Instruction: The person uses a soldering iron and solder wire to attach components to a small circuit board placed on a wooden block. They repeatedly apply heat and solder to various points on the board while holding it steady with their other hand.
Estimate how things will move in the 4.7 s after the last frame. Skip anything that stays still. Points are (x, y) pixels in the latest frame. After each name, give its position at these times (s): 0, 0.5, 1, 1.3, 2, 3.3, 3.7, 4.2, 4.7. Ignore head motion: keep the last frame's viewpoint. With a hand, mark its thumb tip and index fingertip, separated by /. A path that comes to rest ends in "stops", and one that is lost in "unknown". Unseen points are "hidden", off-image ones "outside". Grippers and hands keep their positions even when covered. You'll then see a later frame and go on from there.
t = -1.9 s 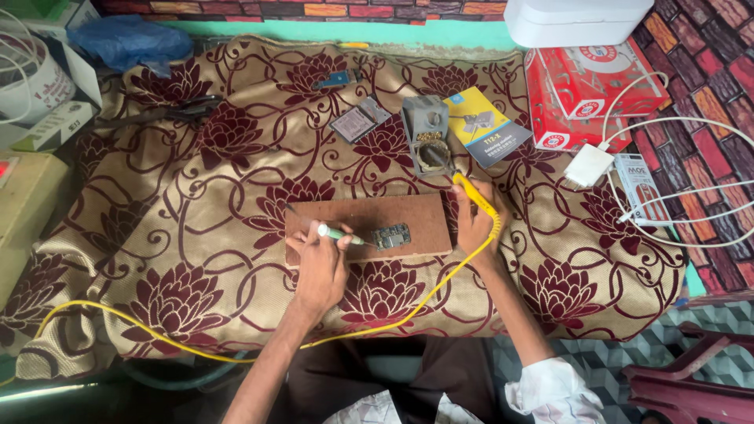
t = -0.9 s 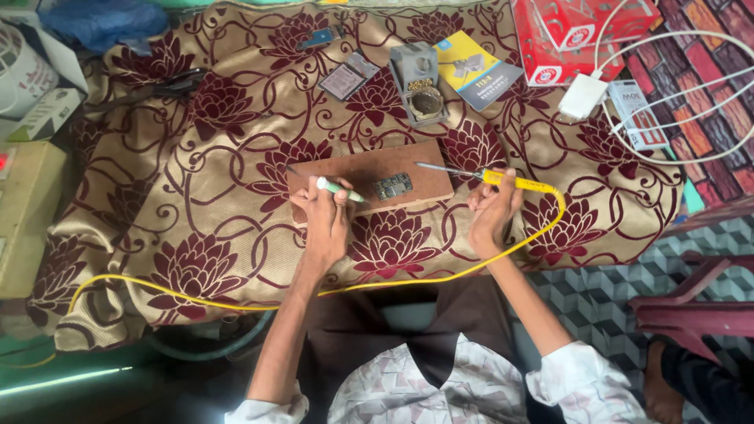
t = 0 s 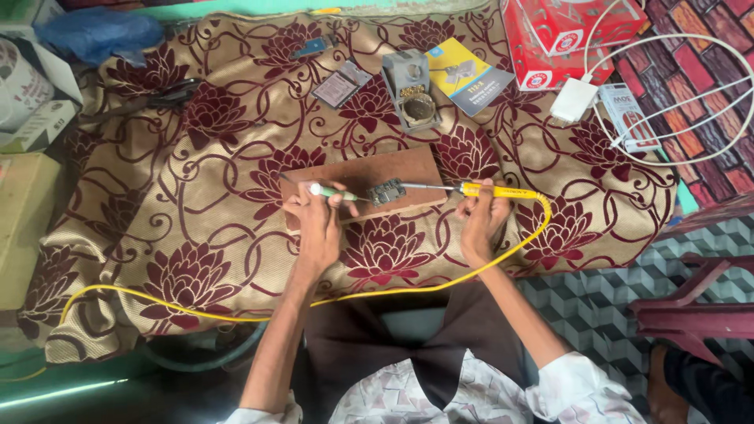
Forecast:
yellow soldering iron: (470, 190) (471, 194) (465, 196) (455, 198) (467, 194) (458, 198) (458, 197) (476, 189) (456, 201)
small green and white screwdriver: (336, 194) (340, 197) (330, 198) stops
right hand: (488, 172)/(476, 180) (488, 176)/(478, 188) (482, 181)/(467, 190) (471, 180)/(461, 182) (489, 180)/(470, 178) (475, 181)/(460, 182) (476, 175)/(461, 179) (498, 178)/(478, 176) (475, 188)/(461, 186)

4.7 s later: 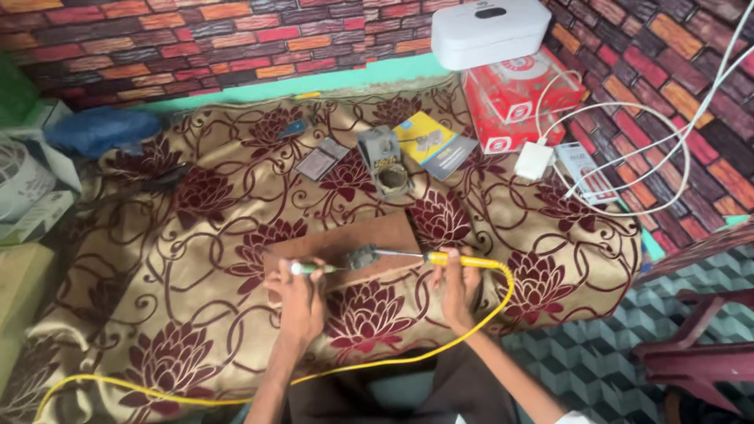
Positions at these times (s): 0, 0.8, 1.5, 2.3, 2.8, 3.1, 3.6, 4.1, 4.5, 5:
yellow soldering iron: (438, 258) (462, 245) (428, 199) (455, 245) (451, 250) (448, 253) (444, 254) (449, 250) stops
small green and white screwdriver: (313, 269) (318, 271) (313, 273) (313, 270) (313, 271) (312, 272) (311, 274) (312, 272) (306, 264) (301, 260)
left hand: (319, 273)/(322, 263) (323, 275)/(325, 265) (315, 281)/(322, 272) (313, 280)/(321, 269) (316, 281)/(322, 273) (315, 284)/(319, 272) (311, 287)/(321, 273) (315, 279)/(322, 271) (258, 301)/(314, 266) (358, 338)/(396, 293)
right hand: (455, 245)/(442, 243) (480, 235)/(466, 232) (429, 197)/(428, 189) (478, 234)/(460, 238) (472, 235)/(458, 244) (467, 239)/(454, 248) (461, 238)/(447, 249) (470, 237)/(455, 244) stops

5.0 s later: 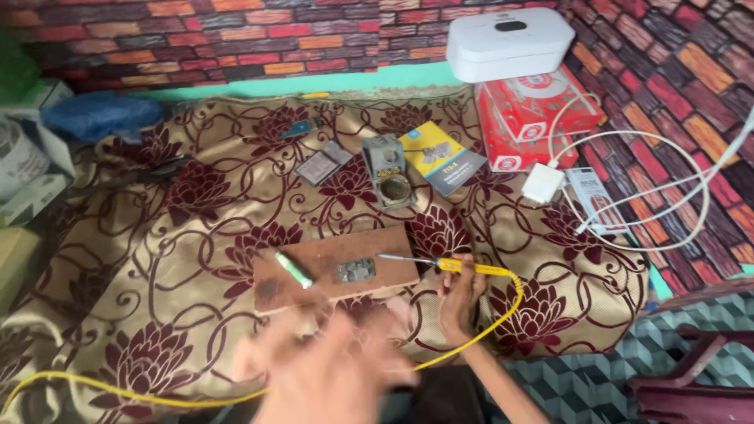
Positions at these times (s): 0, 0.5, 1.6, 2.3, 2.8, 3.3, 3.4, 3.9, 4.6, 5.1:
yellow soldering iron: (449, 265) (446, 264) (449, 262) (438, 203) (458, 245) (454, 267) (453, 265) (446, 266) (443, 268) (449, 264)
small green and white screwdriver: (292, 270) (292, 270) (292, 270) (300, 284) (310, 276) (315, 273) (316, 274) (309, 273) stops
left hand: (344, 353)/(388, 311) outside/(447, 391) (373, 419)/(398, 378) (288, 310)/(298, 288) (312, 278)/(317, 268) (310, 280)/(302, 259) (318, 281)/(326, 268) (309, 279)/(317, 270) (310, 285)/(319, 273) (307, 277)/(314, 271)
right hand: (469, 253)/(455, 257) (463, 252)/(451, 258) (472, 245)/(457, 251) (450, 192)/(441, 196) (484, 229)/(464, 237) (482, 251)/(466, 255) (481, 250)/(465, 255) (468, 251)/(453, 258) (464, 252)/(453, 259) (471, 251)/(459, 254)

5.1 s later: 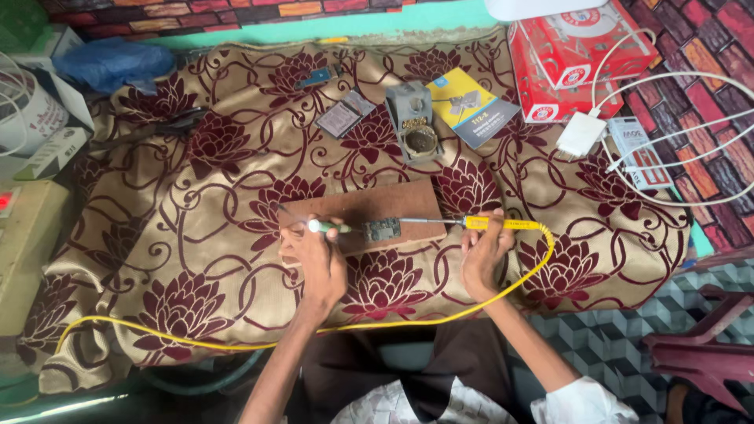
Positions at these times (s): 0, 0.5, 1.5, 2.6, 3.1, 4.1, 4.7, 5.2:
yellow soldering iron: (474, 221) (476, 222) (475, 223) (476, 218) (475, 159) (491, 195) (480, 225) (478, 226)
right hand: (497, 208)/(484, 211) (504, 205)/(485, 212) (502, 205)/(484, 212) (502, 205)/(482, 212) (483, 153)/(480, 145) (505, 200)/(497, 193) (499, 211)/(490, 218) (500, 215)/(488, 223)

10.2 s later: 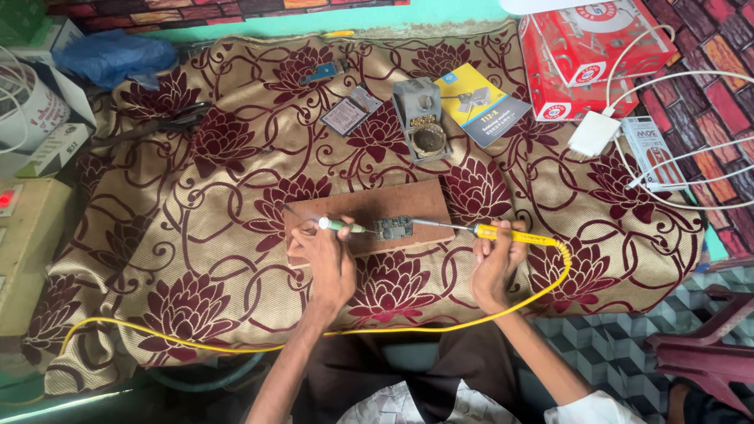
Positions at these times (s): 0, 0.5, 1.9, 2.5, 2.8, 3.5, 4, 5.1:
yellow soldering iron: (485, 232) (489, 163) (466, 162) (486, 207) (478, 210) (486, 205) (482, 205) (472, 223)
left hand: (337, 238)/(349, 223) (338, 238)/(347, 220) (339, 228)/(347, 219) (344, 218)/(349, 211) stops
right hand: (505, 222)/(500, 230) (490, 163)/(496, 155) (466, 164)/(464, 149) (502, 191)/(492, 194) (492, 192)/(481, 200) (501, 190)/(492, 193) (497, 187)/(489, 195) (484, 216)/(478, 214)

